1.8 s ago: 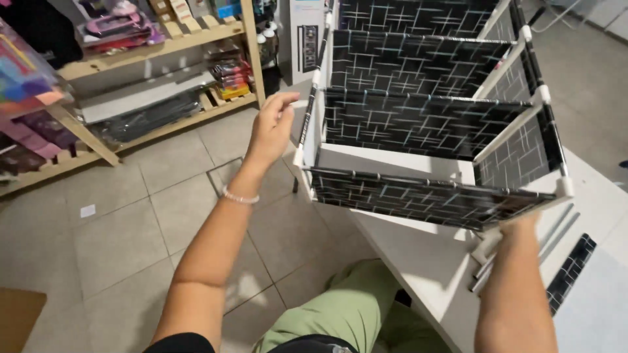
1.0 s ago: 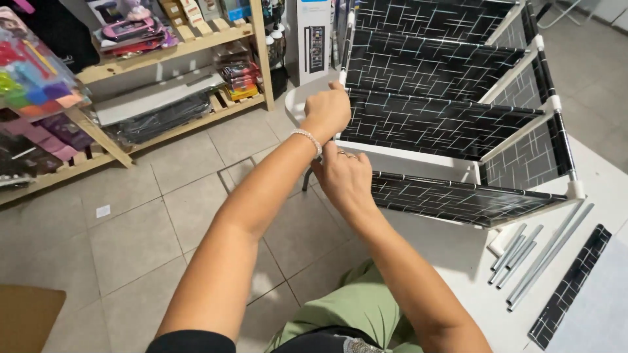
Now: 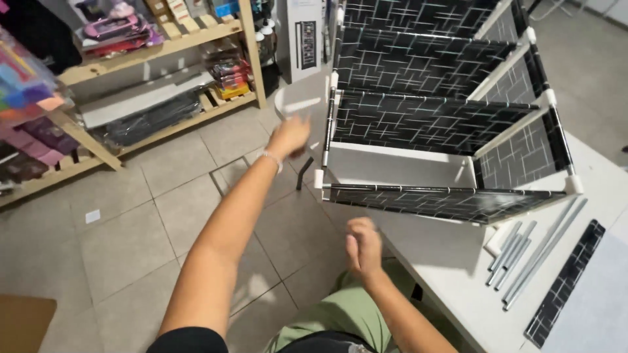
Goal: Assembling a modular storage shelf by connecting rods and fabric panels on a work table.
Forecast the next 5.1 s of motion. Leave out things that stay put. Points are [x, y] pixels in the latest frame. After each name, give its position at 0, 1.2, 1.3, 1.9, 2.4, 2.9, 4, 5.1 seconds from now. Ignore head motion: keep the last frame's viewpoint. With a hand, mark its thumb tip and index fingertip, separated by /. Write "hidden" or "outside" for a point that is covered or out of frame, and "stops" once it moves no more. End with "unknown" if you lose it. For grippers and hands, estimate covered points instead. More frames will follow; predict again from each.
black fabric shelf unit: [432, 98] [457, 114] [455, 110] [441, 102] [428, 104] [447, 124] stops
black and grey patterned fabric panel: [442, 204] [479, 223] [478, 220] [420, 225] [459, 225] [493, 295] outside [442, 327]
white plastic side bracket: [535, 208] [563, 234] [562, 231] [523, 189] [586, 192] outside [405, 235] [377, 248]
white plastic side bracket: [321, 182] [357, 206] [356, 204] [303, 245] [329, 259] [354, 322] outside outside
left hand: [319, 121]/[309, 136] [334, 141]/[334, 159] [334, 142]/[334, 159] [318, 137]/[323, 151] [321, 144]/[323, 157] [391, 260]/[403, 243] outside outside
right hand: [347, 235]/[346, 233] [339, 202]/[337, 211] [340, 202]/[338, 209] [300, 284]/[299, 281] [344, 273]/[338, 284] [407, 334]/[413, 344] outside outside

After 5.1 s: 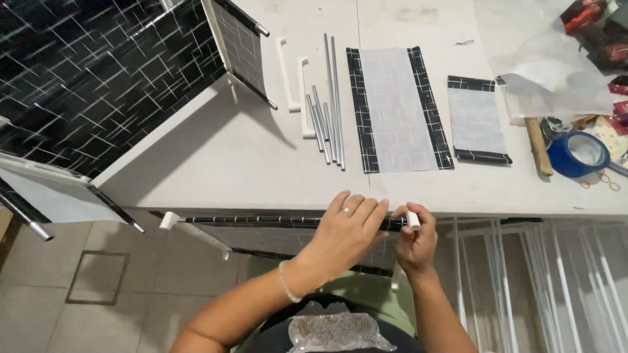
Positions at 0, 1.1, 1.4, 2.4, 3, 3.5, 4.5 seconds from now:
black and grey patterned fabric panel: [289, 238] [278, 255] [278, 261] [388, 132] [364, 147] [366, 142] [361, 150]
white plastic side bracket: [198, 235] [186, 255] [179, 268] [294, 42] [324, 68] [328, 67] [324, 76]
white plastic side bracket: [404, 245] [398, 264] [393, 259] [439, 229] [409, 220] [411, 222] [405, 223]
left hand: [382, 228]/[386, 210] [378, 227]/[387, 223] [369, 222]/[374, 219] [379, 229]/[367, 242] [348, 193]/[349, 211] [347, 192]/[348, 208] [347, 212]/[346, 232]
right hand: [407, 232]/[410, 207] [410, 222]/[403, 212] [410, 222]/[402, 202] [397, 250]/[383, 259] [357, 237]/[362, 238] [356, 242]/[359, 243] [357, 236]/[357, 240]

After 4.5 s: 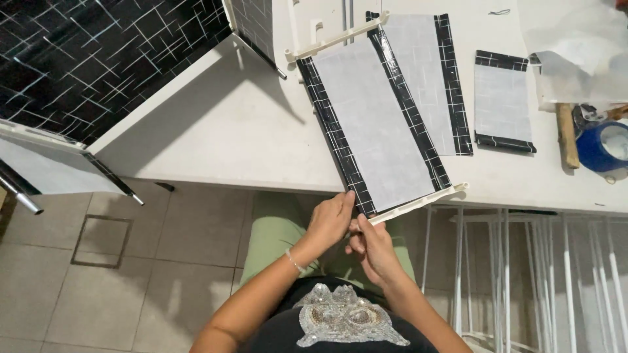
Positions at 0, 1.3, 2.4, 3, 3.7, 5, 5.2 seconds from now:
black and grey patterned fabric panel: [373, 126] [411, 167] [385, 234] [397, 227] [414, 245] [478, 209] [480, 241]
white plastic side bracket: [339, 38] [272, 102] [308, 181] [301, 174] [284, 258] [318, 199] [320, 205]
white plastic side bracket: [414, 205] [511, 232] [482, 244] [480, 231] [510, 254] hidden hidden
left hand: [354, 191]/[351, 211] [342, 151]/[323, 127] [315, 184]/[321, 165] [308, 167]/[308, 164] [309, 164]/[309, 168] [294, 185]/[289, 225] [298, 231]/[301, 158]
right hand: [362, 215]/[361, 219] [508, 227]/[503, 217] [330, 184]/[336, 174] [318, 175]/[326, 179] [321, 180]/[327, 183] [372, 218]/[380, 202] [348, 208]/[394, 198]

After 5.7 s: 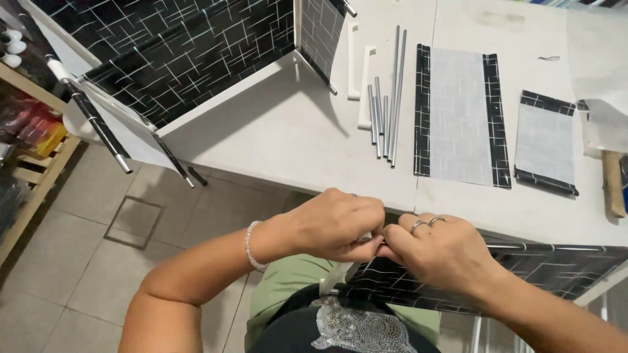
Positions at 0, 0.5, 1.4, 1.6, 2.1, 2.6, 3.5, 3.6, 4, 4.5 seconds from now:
black and grey patterned fabric panel: [486, 279] [487, 271] [489, 266] [488, 264] [464, 255] [503, 214] [572, 224] [569, 238] [474, 266] [480, 260]
white plastic side bracket: [345, 267] [339, 273] [336, 275] [336, 273] [370, 197] [361, 177] [386, 195] [378, 198] [349, 260] [383, 272]
white plastic side bracket: [603, 284] [590, 274] [586, 272] [586, 272] [570, 273] [604, 310] [601, 282] [601, 279] [600, 267] [531, 259]
left hand: [381, 238]/[369, 228] [366, 246]/[358, 241] [356, 253]/[347, 247] [358, 247]/[349, 240] [355, 215]/[366, 206] [353, 181]/[367, 183] [359, 174]/[346, 163] [380, 230]/[371, 153] [397, 231]/[379, 212] [419, 280]/[377, 251]
right hand: [379, 243]/[406, 240] [373, 257]/[405, 252] [368, 264]/[401, 255] [370, 257]/[403, 250] [408, 193]/[420, 186] [383, 180]/[406, 138] [452, 194]/[451, 192] [425, 202]/[444, 188] [385, 220]/[399, 211] [390, 256]/[404, 265]

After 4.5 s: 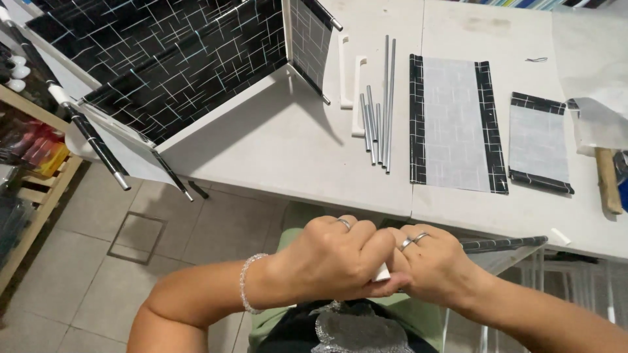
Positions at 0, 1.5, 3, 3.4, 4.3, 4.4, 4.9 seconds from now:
black and grey patterned fabric panel: [471, 260] [492, 268] [439, 180] [455, 186] [480, 178] [484, 173] [460, 147]
white plastic side bracket: [378, 275] [371, 286] [345, 193] [357, 201] [360, 207] [361, 207] [372, 195]
white plastic side bracket: [520, 257] hidden [525, 152] [540, 162] [578, 124] [580, 115] [542, 96]
left hand: [411, 281]/[370, 253] [377, 261]/[354, 268] [348, 208]/[359, 218] [376, 245]/[375, 245] [380, 230]/[383, 252] [380, 227]/[382, 247] [402, 241]/[402, 263]
right hand: [384, 259]/[400, 267] [388, 249]/[408, 264] [402, 227]/[388, 239] [418, 231]/[392, 232] [464, 220]/[449, 224] [466, 216]/[450, 219] [471, 201]/[441, 191]

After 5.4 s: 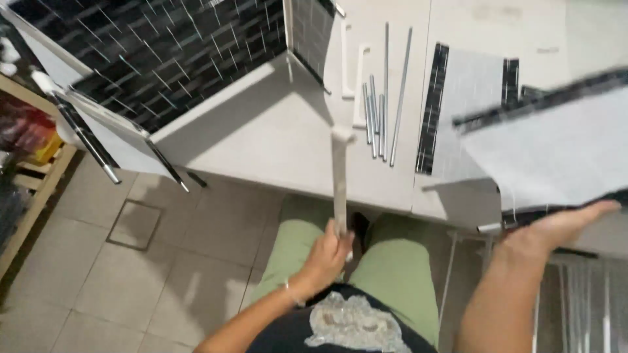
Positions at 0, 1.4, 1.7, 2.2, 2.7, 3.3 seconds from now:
black and grey patterned fabric panel: [559, 152] [560, 182] [517, 161] [440, 142] [374, 181] [392, 226]
white plastic side bracket: [341, 186] [336, 52] [349, 63] stops
white plastic side bracket: hidden outside [595, 22] [497, 31] [328, 123] [282, 199]
left hand: [351, 238]/[345, 243] [349, 87]/[323, 73] [427, 86]/[420, 93] [380, 112]/[367, 133] [266, 166]/[211, 140] [279, 211]/[280, 220]
right hand: [615, 210]/[588, 184] [581, 267]/[553, 251] [519, 250]/[526, 249] [442, 221]/[447, 243] [479, 231]/[467, 226] [485, 233]/[500, 214]

